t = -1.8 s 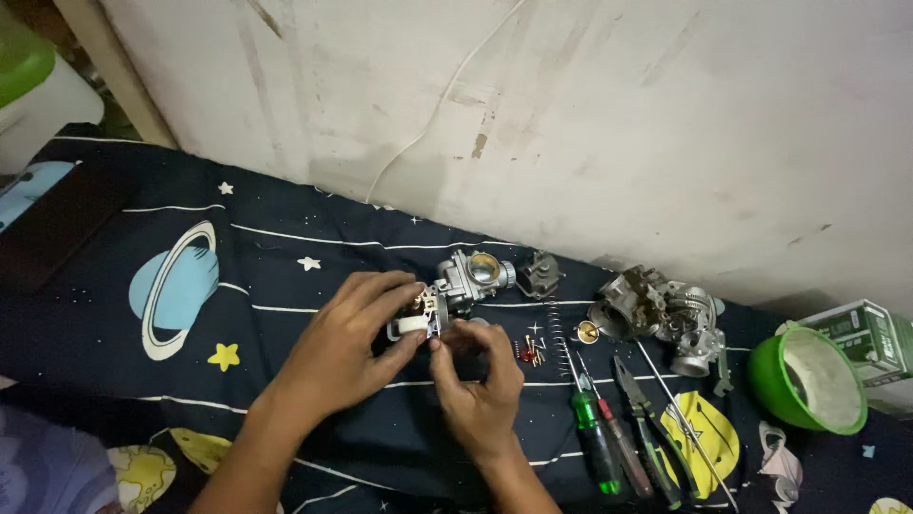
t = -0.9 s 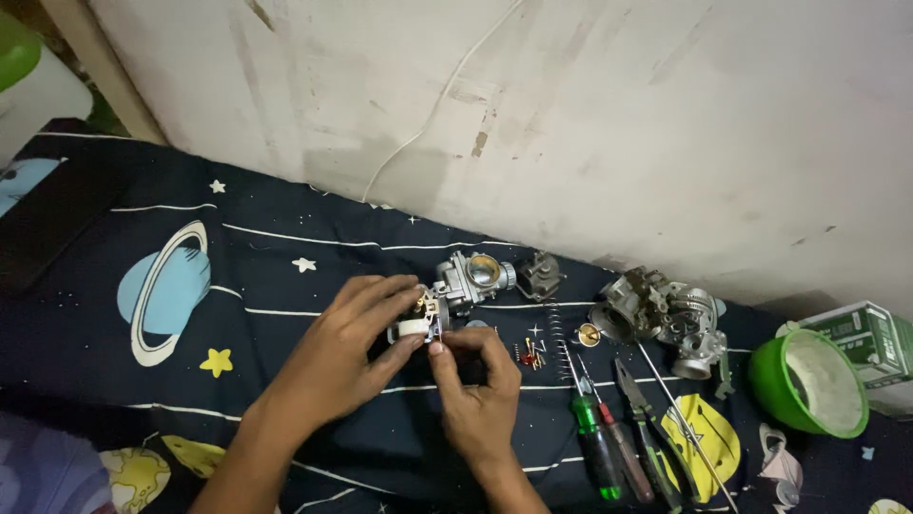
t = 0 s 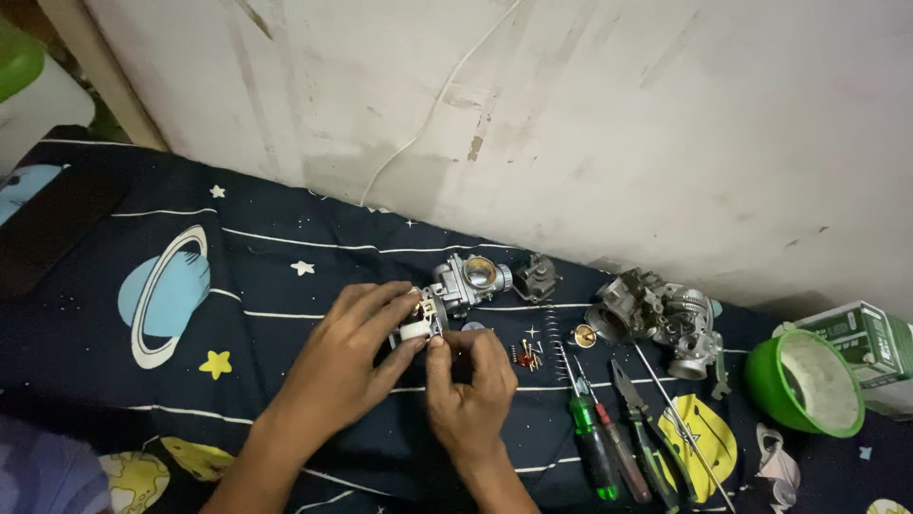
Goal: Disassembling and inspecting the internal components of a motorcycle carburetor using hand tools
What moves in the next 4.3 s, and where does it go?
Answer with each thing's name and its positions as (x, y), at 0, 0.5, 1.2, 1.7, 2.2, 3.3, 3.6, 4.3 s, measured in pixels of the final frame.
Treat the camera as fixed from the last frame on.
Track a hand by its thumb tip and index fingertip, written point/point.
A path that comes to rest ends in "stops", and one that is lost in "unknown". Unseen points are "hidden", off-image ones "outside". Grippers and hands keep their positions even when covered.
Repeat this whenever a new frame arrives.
left hand: (418, 341)/(421, 293) (421, 345)/(426, 299) (419, 345)/(424, 297) (420, 347)/(423, 297) (418, 345)/(428, 296) (429, 366)/(445, 292) stops
right hand: (440, 339)/(446, 349) (443, 341)/(451, 355) (443, 346)/(452, 362) (458, 343)/(464, 354) (474, 334)/(485, 343) (467, 331)/(477, 311) stops

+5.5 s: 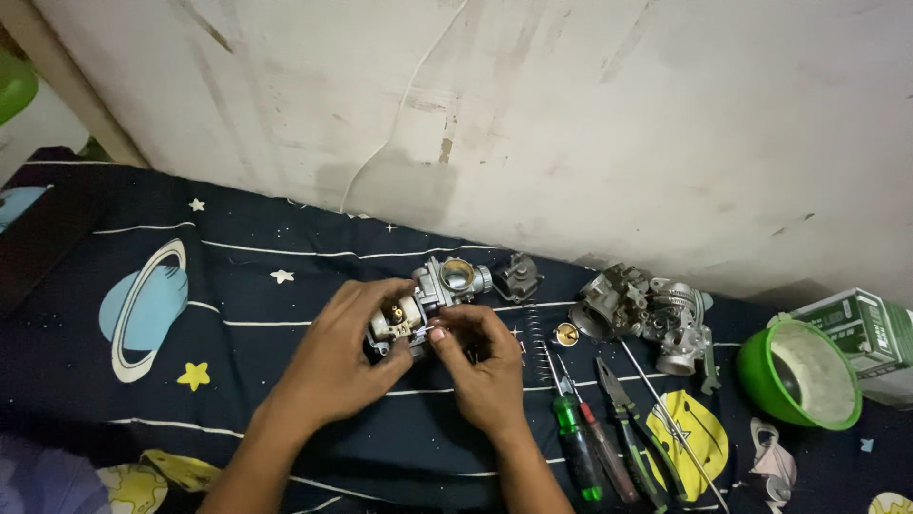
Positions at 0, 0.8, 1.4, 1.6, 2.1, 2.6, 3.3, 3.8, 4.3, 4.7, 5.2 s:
left hand: (404, 345)/(412, 286) (408, 346)/(417, 288) (380, 353)/(379, 299) (381, 345)/(379, 294) (381, 342)/(383, 293) (383, 340)/(398, 309) (379, 341)/(386, 298) (379, 343)/(382, 295) (381, 342)/(382, 290) stops
right hand: (435, 331)/(440, 317) (436, 331)/(440, 317) (435, 332)/(439, 319) (434, 332)/(438, 320) (434, 332)/(437, 320) (431, 339)/(433, 323) (433, 330)/(426, 330) (432, 331)/(429, 337) (431, 335)/(435, 332) (422, 348)/(431, 332) (420, 346)/(422, 336)

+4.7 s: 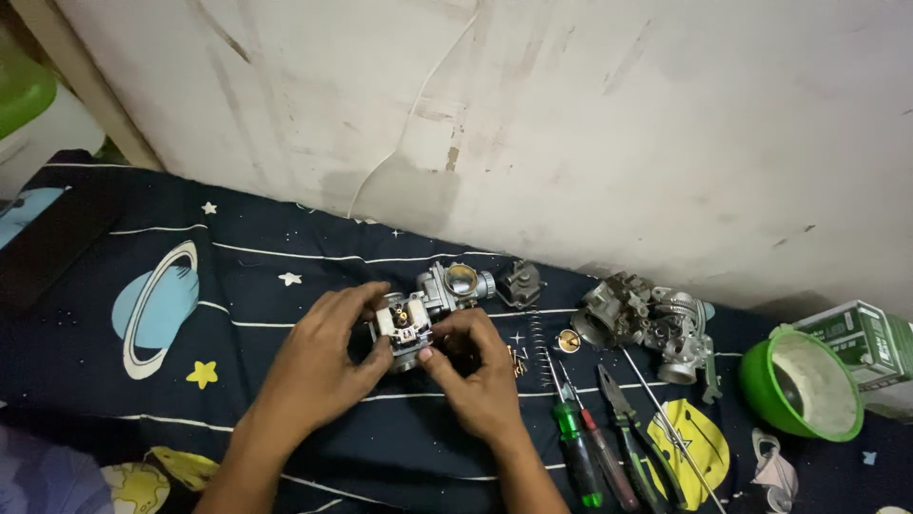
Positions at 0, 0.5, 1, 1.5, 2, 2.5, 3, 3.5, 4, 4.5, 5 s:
black choke plunger with brass tip: hidden hidden hidden hidden hidden (481, 357) (481, 357) (480, 361) (479, 365) (546, 369) (739, 369)
left hand: (384, 343)/(386, 288) (383, 343)/(384, 289) (385, 345)/(384, 289) (384, 347)/(388, 295) (435, 363)/(434, 326) (474, 396)/(478, 361) (473, 411)/(483, 377) (468, 416)/(477, 384) (466, 414)/(474, 385) (512, 392)/(525, 356) (707, 370)/(711, 359)
right hand: (425, 349)/(434, 334) (423, 348)/(425, 338) (425, 348)/(419, 337) (425, 348)/(423, 338) (457, 342)/(456, 328) (501, 359)/(499, 343) (483, 382)/(492, 348) (483, 393)/(460, 328) (483, 387)/(469, 335) (550, 376)/(531, 358) (730, 381)/(723, 365)

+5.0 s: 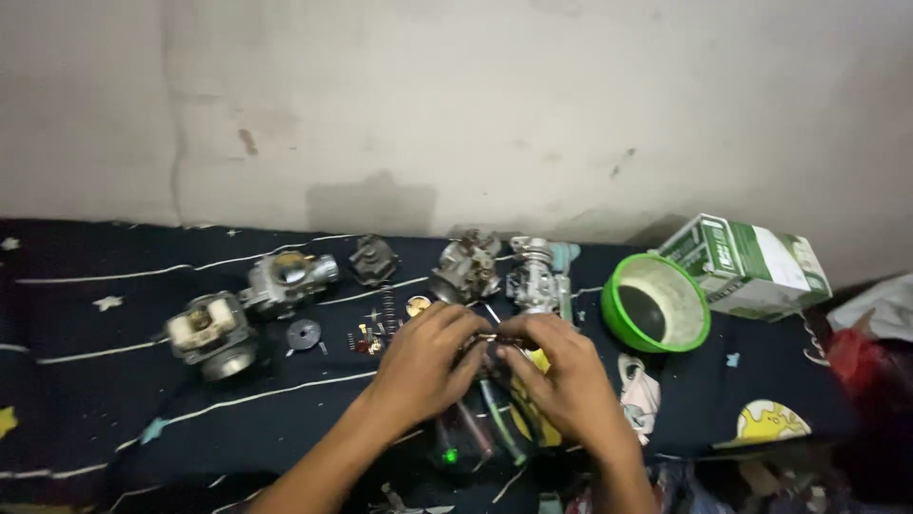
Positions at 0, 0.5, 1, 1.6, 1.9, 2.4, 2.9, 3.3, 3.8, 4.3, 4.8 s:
carburetor body with white float: (211, 336) (211, 336) (211, 336) (211, 336) (211, 336) (211, 336) (211, 336) (211, 336) (211, 336) (211, 336) (221, 365)
black choke plunger with brass tip: (498, 338) (617, 315) (629, 318) (621, 331) (621, 323) (630, 322) (610, 325) (464, 359) (312, 410) (259, 410) (241, 406)
left hand: (485, 344)/(490, 332) (600, 320)/(600, 312) (620, 325)/(620, 299) (613, 329)/(615, 302) (610, 328)/(612, 304) (608, 328)/(612, 309) (585, 329)/(587, 315) (454, 361)/(454, 348) (311, 411)/(313, 392) (250, 421)/(251, 395) (220, 422)/(188, 326)
right hand: (501, 351)/(497, 336) (624, 331)/(616, 313) (633, 324)/(624, 311) (627, 332)/(623, 327) (626, 331)/(622, 324) (639, 332)/(635, 322) (618, 338)/(610, 327) (483, 370)/(478, 353) (337, 420)/(338, 400) (293, 415)/(294, 401) (277, 409)/(276, 394)

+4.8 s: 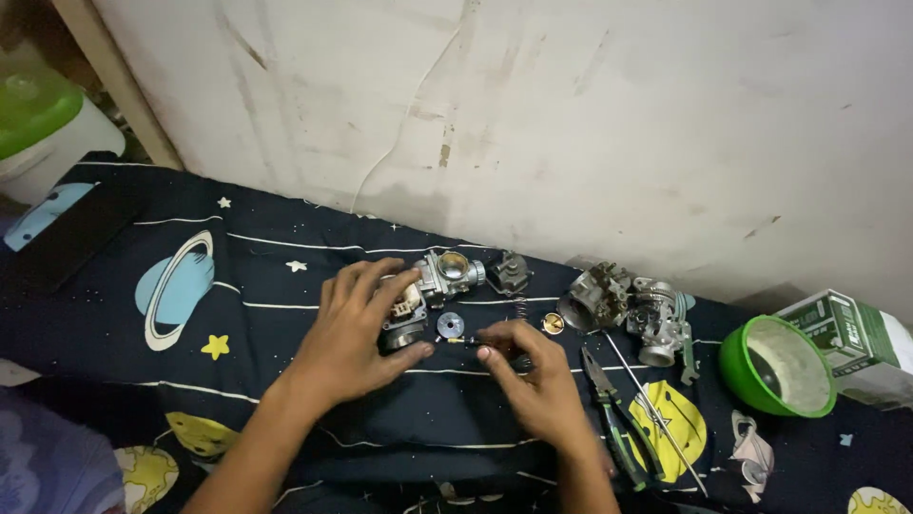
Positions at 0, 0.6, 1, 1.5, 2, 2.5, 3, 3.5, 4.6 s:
carburetor body with white float: (402, 311) (408, 304) (398, 299) (393, 305) (401, 305) (386, 304) (385, 325) (384, 336) (408, 332)
black choke plunger with brass tip: (465, 341) (450, 335) (454, 327) (447, 326) (443, 324) (442, 326) (447, 321) (446, 322) (440, 295)
left hand: (429, 353)/(422, 271) (412, 352)/(410, 272) (409, 326)/(383, 273) (398, 316)/(373, 291) (395, 283)/(365, 299) (369, 271)/(367, 259) (392, 301)/(391, 265) (415, 357)/(402, 309) (423, 358)/(422, 286)
right hand: (482, 352)/(479, 340) (465, 346)/(462, 336) (469, 338)/(467, 328) (461, 336)/(460, 327) (459, 336)/(459, 326) (459, 336)/(458, 328) (464, 332)/(463, 324) (463, 334)/(462, 324) (454, 301)/(455, 291)

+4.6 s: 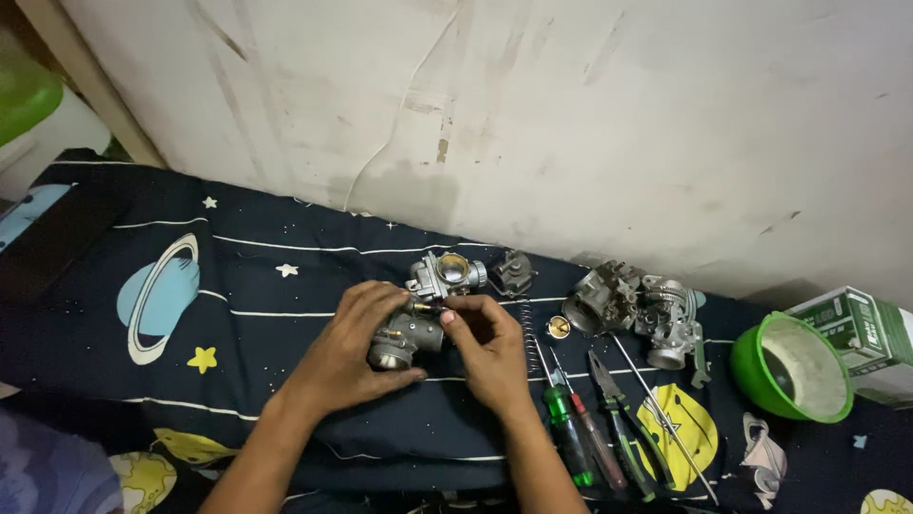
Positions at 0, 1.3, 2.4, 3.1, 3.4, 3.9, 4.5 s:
right hand: (445, 313)/(447, 302) (431, 327)/(435, 322) (426, 330)/(427, 315) (429, 332)/(432, 318) stops

